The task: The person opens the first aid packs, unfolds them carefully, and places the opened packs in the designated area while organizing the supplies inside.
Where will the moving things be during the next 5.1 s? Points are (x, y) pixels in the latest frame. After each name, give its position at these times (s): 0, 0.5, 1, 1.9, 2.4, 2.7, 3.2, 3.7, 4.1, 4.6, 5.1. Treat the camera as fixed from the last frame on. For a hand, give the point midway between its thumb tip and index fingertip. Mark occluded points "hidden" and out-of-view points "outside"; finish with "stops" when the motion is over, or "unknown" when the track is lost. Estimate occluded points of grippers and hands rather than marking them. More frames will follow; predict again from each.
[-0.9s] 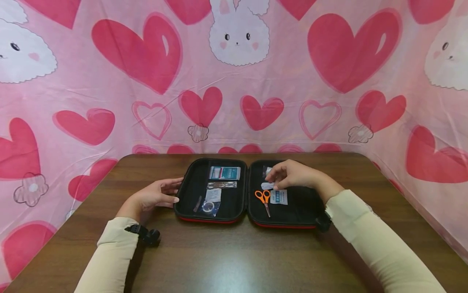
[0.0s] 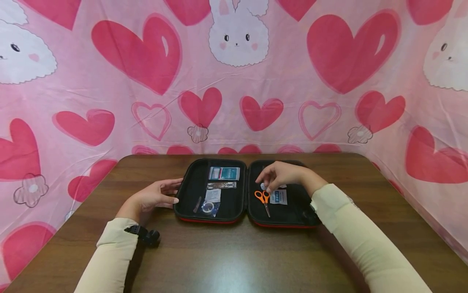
orange-handled scissors: (264, 201) (264, 201) (265, 203) (273, 200) (280, 195) (288, 196) (299, 198) (310, 199) (315, 202) (311, 207) (308, 204)
right hand: (263, 189) (265, 195) (269, 196) (273, 188) (284, 184) (293, 186) (305, 189) (319, 192) (326, 195) (319, 198) (316, 198)

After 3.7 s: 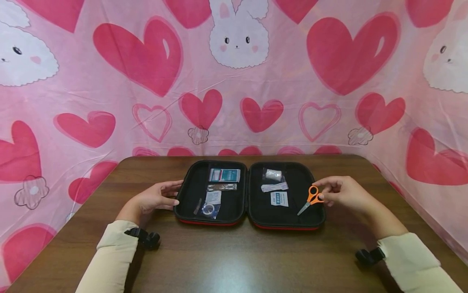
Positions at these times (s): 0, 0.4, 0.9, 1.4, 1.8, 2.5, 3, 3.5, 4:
orange-handled scissors: (311, 201) (316, 204) (311, 208) (308, 206) (304, 206) (300, 210) (290, 215) (286, 215) (284, 215)
right hand: (319, 193) (327, 196) (319, 199) (317, 200) (313, 199) (309, 206) (301, 215) stops

